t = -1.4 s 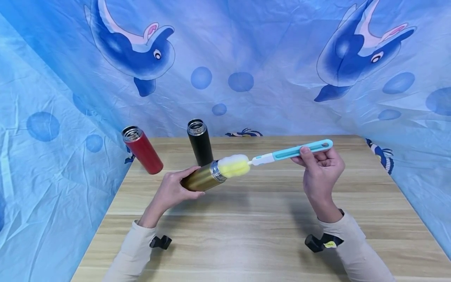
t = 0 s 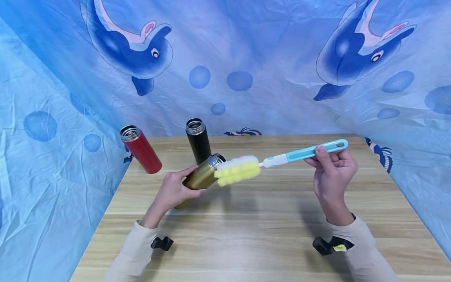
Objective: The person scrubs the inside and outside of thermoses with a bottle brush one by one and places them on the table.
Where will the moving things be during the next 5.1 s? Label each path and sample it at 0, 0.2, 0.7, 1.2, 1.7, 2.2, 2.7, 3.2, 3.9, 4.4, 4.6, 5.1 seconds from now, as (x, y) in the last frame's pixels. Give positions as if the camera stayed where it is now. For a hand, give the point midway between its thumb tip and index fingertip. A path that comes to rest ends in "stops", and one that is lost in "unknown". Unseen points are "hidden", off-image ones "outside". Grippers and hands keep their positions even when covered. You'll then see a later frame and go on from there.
gold thermos: (199, 179) (202, 178) (204, 179) (204, 181) (210, 181) (210, 182) (208, 182) (207, 181) (205, 178) (205, 177) (205, 178) (208, 180)
sponge bottle brush with teal handle: (281, 159) (279, 161) (278, 159) (276, 157) (275, 151) (276, 148) (281, 148) (283, 150) (287, 154) (290, 158) stops
left hand: (197, 180) (200, 179) (204, 179) (205, 180) (206, 183) (208, 184) (206, 184) (205, 183) (202, 179) (201, 178) (202, 178) (205, 180)
right hand: (319, 148) (315, 150) (314, 149) (311, 146) (310, 143) (309, 141) (312, 142) (315, 147) (318, 149) (323, 151) (325, 151) (326, 149)

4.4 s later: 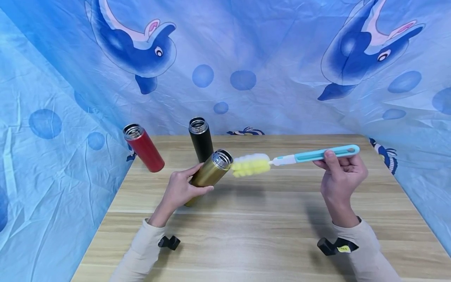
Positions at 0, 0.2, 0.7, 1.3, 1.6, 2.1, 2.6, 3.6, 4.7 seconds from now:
gold thermos: (207, 176) (208, 177) (211, 179) (218, 185) (220, 187) (225, 190) (229, 191) (226, 182) (225, 178)
sponge bottle brush with teal handle: (294, 158) (294, 160) (295, 159) (297, 156) (298, 154) (292, 149) (282, 150) (277, 163) (275, 193)
left hand: (204, 177) (205, 178) (207, 179) (213, 181) (216, 184) (220, 183) (223, 182) (218, 172) (217, 170)
right hand: (327, 152) (329, 152) (331, 150) (334, 149) (336, 148) (331, 146) (319, 147) (311, 156) (306, 173)

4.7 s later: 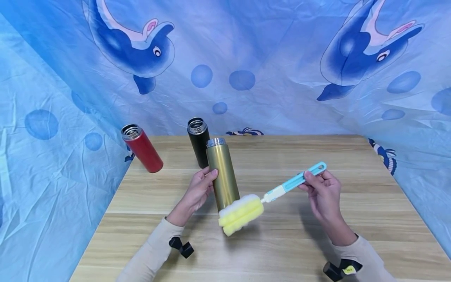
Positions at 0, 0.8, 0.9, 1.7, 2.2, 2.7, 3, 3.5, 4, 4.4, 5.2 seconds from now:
gold thermos: (224, 179) (225, 181) (226, 181) (227, 182) (228, 183) (229, 187) stops
sponge bottle brush with teal handle: (274, 193) (277, 186) (277, 185) (279, 174) (279, 168) (280, 161) (280, 160) (280, 157) (279, 151) (277, 153) (276, 157)
left hand: (216, 170) (219, 171) (219, 172) (218, 175) (219, 178) (222, 181) stops
right hand: (305, 174) (309, 169) (309, 168) (312, 160) (313, 154) (315, 150) (315, 148) (315, 145) (317, 144) (315, 146) (312, 149)

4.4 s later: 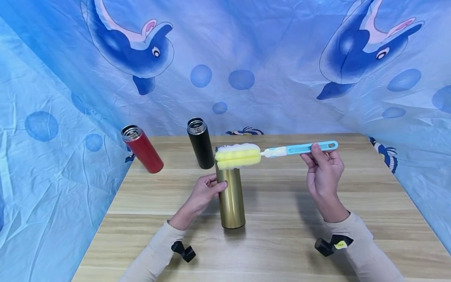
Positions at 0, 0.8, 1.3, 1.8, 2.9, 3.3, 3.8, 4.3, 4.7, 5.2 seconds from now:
gold thermos: (230, 188) (230, 188) (230, 188) (229, 186) (224, 176) (224, 177) (225, 177) (223, 179) (224, 180) (226, 182)
sponge bottle brush with teal handle: (277, 152) (275, 156) (276, 157) (276, 162) (275, 174) (273, 182) (273, 189) (274, 189) (276, 186) (276, 182)
left hand: (225, 184) (223, 183) (223, 184) (222, 183) (215, 174) (216, 173) (217, 173) (217, 174) (218, 176) (220, 178)
right hand: (315, 145) (312, 148) (312, 150) (312, 154) (309, 163) (308, 167) (305, 172) (306, 173) (308, 170) (309, 167)

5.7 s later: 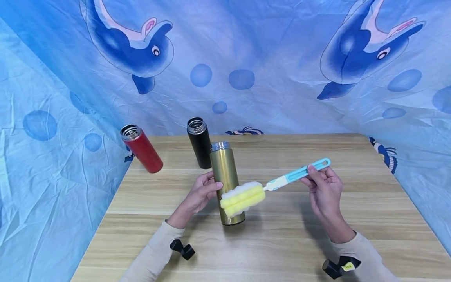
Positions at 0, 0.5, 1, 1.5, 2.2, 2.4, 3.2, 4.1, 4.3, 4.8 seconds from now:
sponge bottle brush with teal handle: (277, 183) (279, 175) (279, 168) (277, 160) (278, 154) (279, 153) (277, 155) (280, 156) (280, 156) (278, 163)
right hand: (310, 168) (313, 163) (314, 157) (313, 151) (316, 148) (316, 148) (315, 149) (316, 151) (317, 152) (315, 156)

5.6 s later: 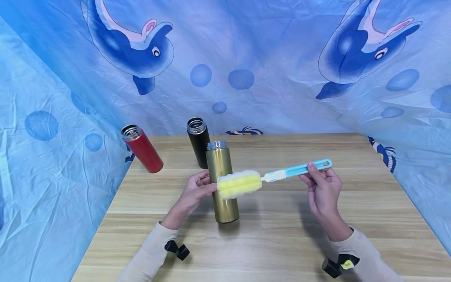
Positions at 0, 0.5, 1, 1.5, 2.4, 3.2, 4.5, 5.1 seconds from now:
gold thermos: (222, 182) (218, 180) (207, 178) (195, 175) (174, 156) (172, 144) stops
sponge bottle brush with teal handle: (276, 175) (271, 184) (268, 191) (280, 183) (298, 169) (312, 162) (315, 166) (314, 168)
left hand: (215, 180) (210, 178) (199, 177) (187, 176) (166, 157) (163, 144) (162, 147) (168, 164)
right hand: (309, 165) (304, 171) (299, 173) (309, 166) (325, 154) (344, 149) (350, 154) (349, 155)

